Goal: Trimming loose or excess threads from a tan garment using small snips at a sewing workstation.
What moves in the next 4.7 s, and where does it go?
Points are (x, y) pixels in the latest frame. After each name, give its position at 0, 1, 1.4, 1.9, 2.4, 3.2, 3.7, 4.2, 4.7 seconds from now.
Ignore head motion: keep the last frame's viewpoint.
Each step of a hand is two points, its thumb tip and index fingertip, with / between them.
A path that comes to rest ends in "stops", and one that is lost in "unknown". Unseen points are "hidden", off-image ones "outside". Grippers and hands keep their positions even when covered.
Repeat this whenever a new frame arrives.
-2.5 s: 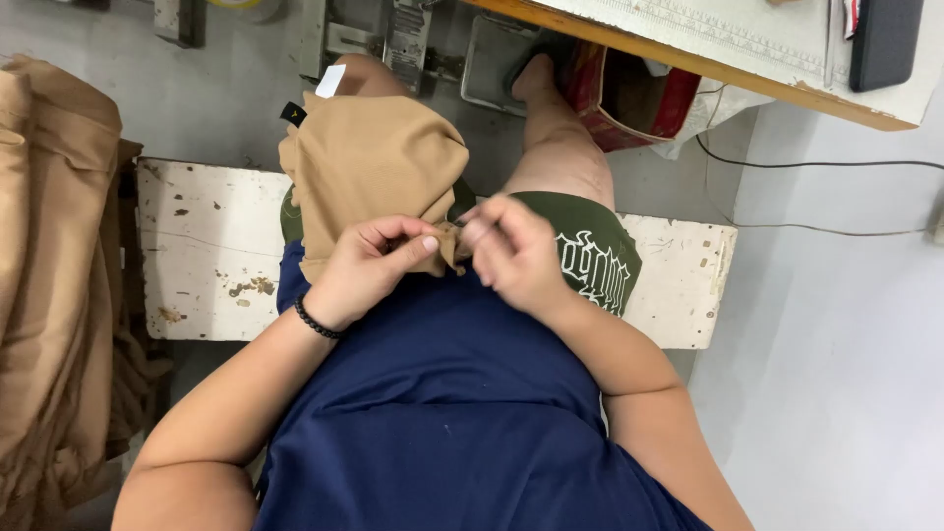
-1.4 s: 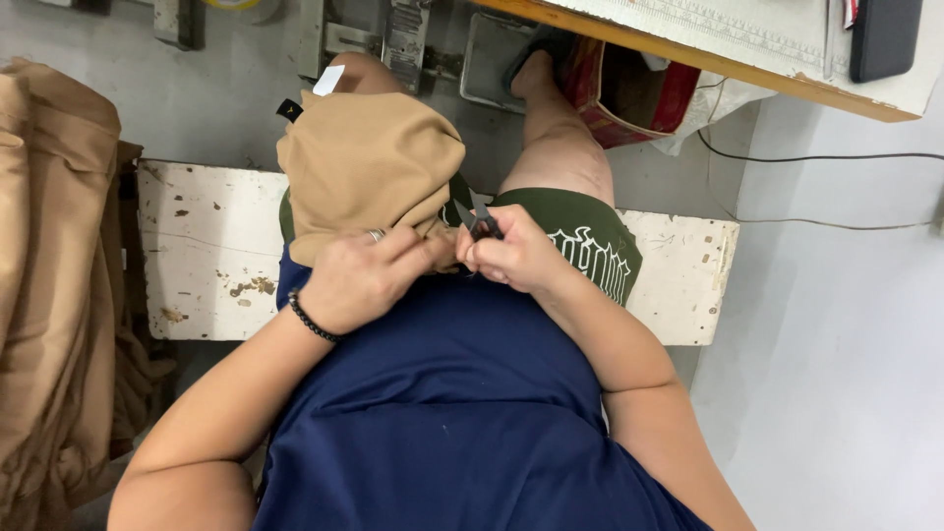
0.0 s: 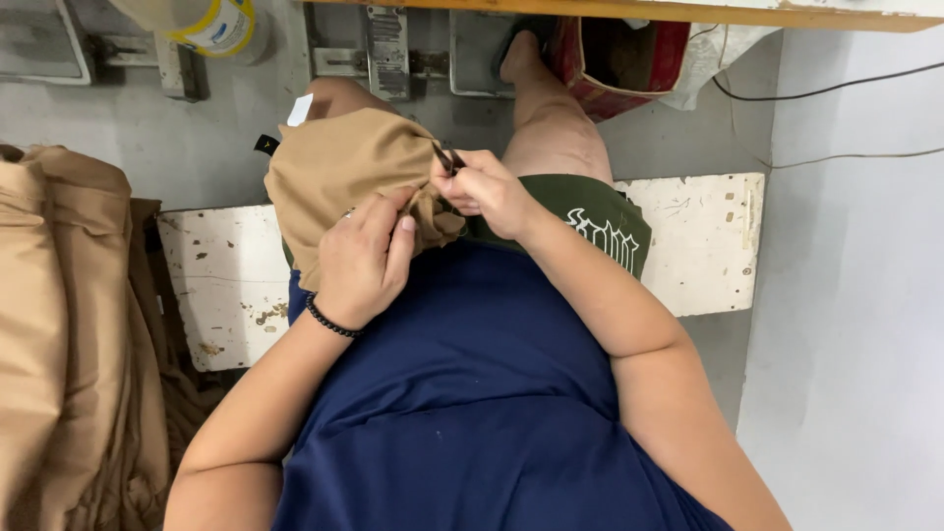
tan garment with white tag: (361, 174) (347, 189) (354, 184) (362, 184) (342, 172) (351, 184) stops
small black thread snips: (447, 159) (454, 190) (457, 204) (819, 29) (669, 91) (453, 180) (392, 242) (396, 240) (427, 231)
left hand: (404, 219)/(413, 196) (350, 257)/(341, 246) (396, 248)/(373, 240) (375, 235)/(372, 237) (392, 224)/(395, 223) (359, 234)/(361, 226) (366, 238)/(370, 231) (372, 242)/(375, 235) (380, 249)/(383, 241)
right hand: (438, 182)/(453, 197) (567, 107)/(570, 99) (421, 225)/(418, 200) (772, 55)/(817, 23) (411, 221)/(434, 198) (457, 189)/(448, 179) (384, 244)/(365, 222) (385, 245)/(370, 228) (395, 228)/(401, 248)

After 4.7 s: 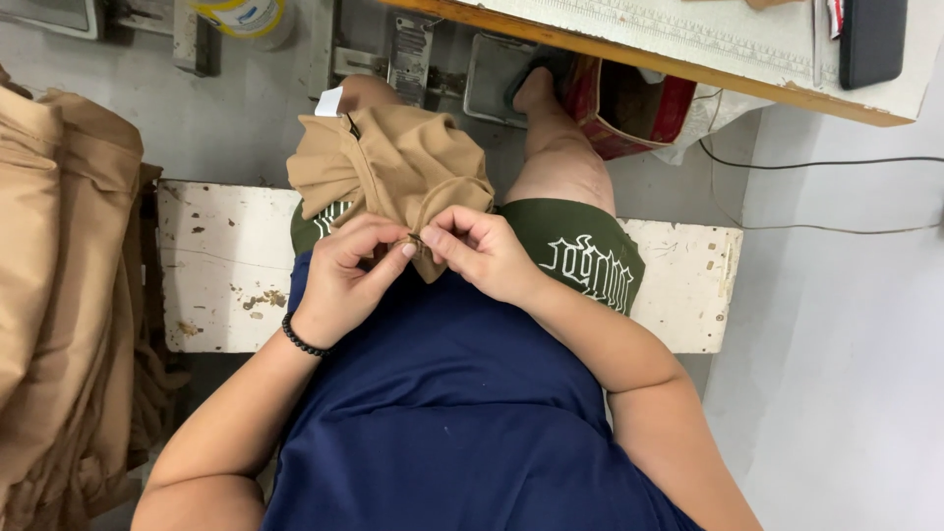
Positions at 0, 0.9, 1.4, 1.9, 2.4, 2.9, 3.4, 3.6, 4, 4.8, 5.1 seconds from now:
small black thread snips: (457, 235) (497, 207) (446, 233) (452, 234) (475, 216) (472, 235) (484, 178) (497, 166) (479, 181) (462, 222) (474, 231)
left hand: (411, 246)/(415, 238) (419, 230)/(414, 214) (421, 236)/(422, 227) (420, 239)/(423, 235) (430, 239)/(429, 237) (436, 243)/(439, 235) (407, 249)/(424, 235) (435, 248)/(443, 226) (431, 252)/(440, 229) (403, 267)/(391, 246) (379, 259)/(374, 256)
right hand: (428, 227)/(429, 248) (461, 217)/(463, 198) (441, 236)/(429, 218) (441, 233)/(432, 226) (465, 223)/(453, 231) (451, 242)/(453, 244) (462, 192)/(456, 193) (473, 176)/(467, 176) (457, 193)/(452, 189) (421, 254)/(424, 242) (431, 242)/(436, 239)

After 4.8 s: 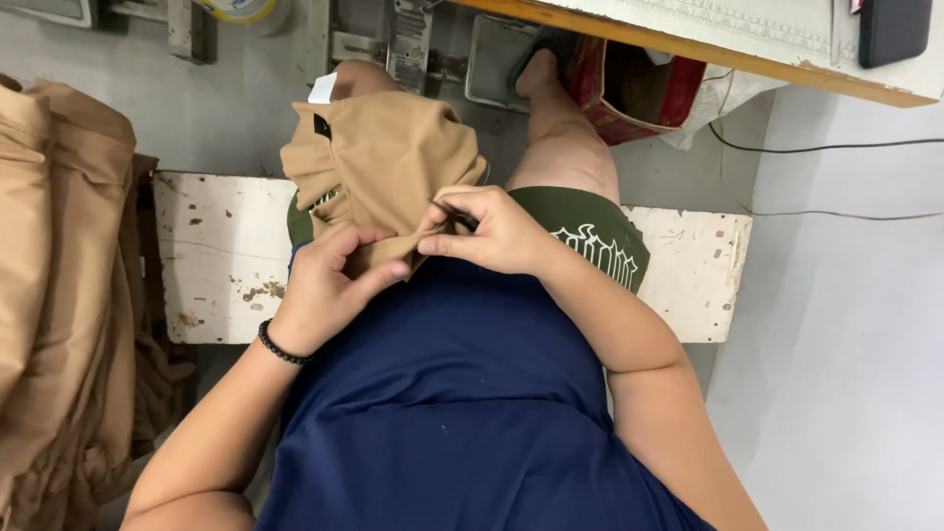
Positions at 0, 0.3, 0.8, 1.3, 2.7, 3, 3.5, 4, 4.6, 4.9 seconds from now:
small black thread snips: (459, 215) (471, 225) (475, 214) (468, 219) (448, 236) (487, 214) (457, 242) (470, 207) (449, 247) (453, 232)
left hand: (400, 262)/(387, 240) (375, 254)/(370, 251) (402, 243)/(406, 240) (400, 237)/(408, 231) (414, 245)/(417, 242) (420, 245)/(422, 242) (427, 250)/(428, 244) (397, 240)/(399, 234) (412, 242)/(411, 238) (415, 239)/(413, 239)
right hand: (417, 248)/(421, 237) (428, 236)/(433, 233) (432, 228)/(427, 221) (468, 214)/(450, 222) (442, 219)/(438, 240) (483, 174)/(470, 193) (445, 234)/(441, 233) (446, 220)/(444, 222) (429, 240)/(430, 241) (426, 234)/(431, 236)

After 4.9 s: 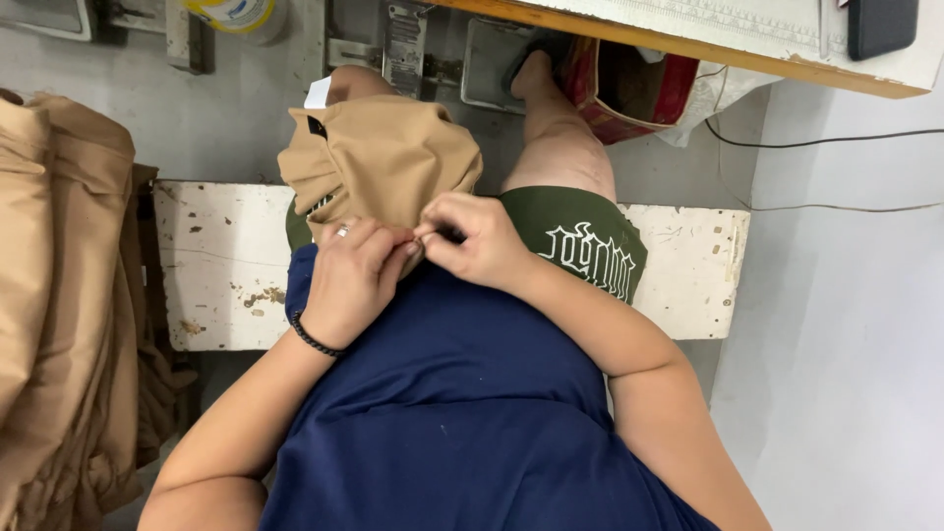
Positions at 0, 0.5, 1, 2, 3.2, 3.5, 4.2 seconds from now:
small black thread snips: (448, 233) (440, 207) (428, 223) (475, 179) (449, 210) (480, 192) (585, 107)
left hand: (411, 241)/(410, 241) (409, 254)/(414, 256) (385, 251)/(407, 227) (391, 256)/(379, 256) (396, 245)/(386, 243) (394, 241)/(374, 247) (370, 259)/(354, 239)
right hand: (421, 236)/(427, 238) (418, 230)/(414, 232) (410, 238)/(408, 241) (458, 207)/(459, 215) (454, 172)/(468, 182) (484, 140)/(501, 168) (600, 84)/(588, 103)

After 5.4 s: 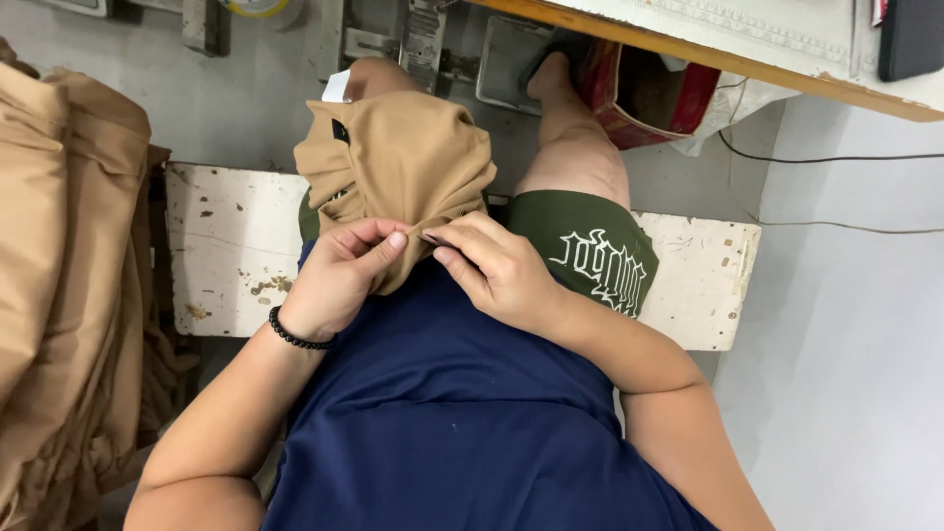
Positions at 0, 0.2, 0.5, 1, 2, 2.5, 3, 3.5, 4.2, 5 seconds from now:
small black thread snips: (441, 243) (441, 242) (439, 243) (454, 227) (466, 235) (480, 211) (524, 177) (503, 162) hidden hidden
left hand: (399, 237)/(412, 230) (401, 238)/(412, 230) (401, 239)/(412, 233) (412, 239)/(419, 237) (430, 240)/(430, 236) (411, 249)/(421, 249) (407, 246)/(389, 250) (446, 236)/(440, 206) (412, 260)/(385, 251) (397, 217)/(396, 206)
right hand: (436, 248)/(424, 231) (436, 247)/(424, 228) (435, 247)/(422, 230) (436, 234)/(438, 256) (457, 225)/(455, 221) (453, 212)/(446, 219) (506, 182)/(497, 182) (482, 141)/(505, 171) (606, 89)/(615, 124) unknown

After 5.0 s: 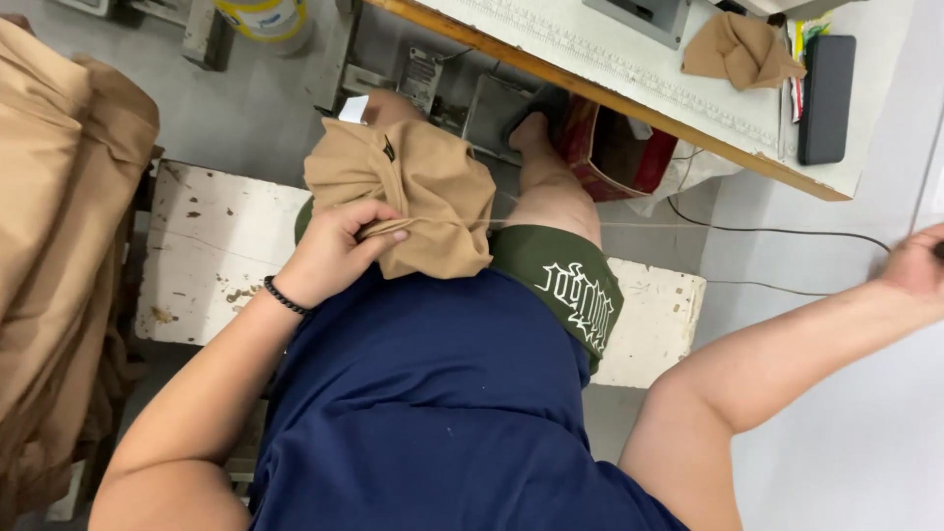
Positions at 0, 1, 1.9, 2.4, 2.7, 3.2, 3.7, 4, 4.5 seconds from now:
tan garment with white tag: (404, 192) (405, 187) (395, 211) (396, 206) (397, 205) (402, 204) (402, 205) (400, 209) (403, 201)
small black thread snips: hidden (518, 175) (473, 219) (444, 247) (444, 247) (465, 254) (490, 239) (487, 230) (496, 231)
left hand: (402, 237)/(402, 227) (391, 192)/(396, 179) (398, 239)/(398, 229) (400, 249)/(404, 242) (405, 250)/(407, 242) (417, 249)/(417, 245) (410, 253)/(414, 248) (377, 248)/(388, 230) (432, 252)/(433, 243)

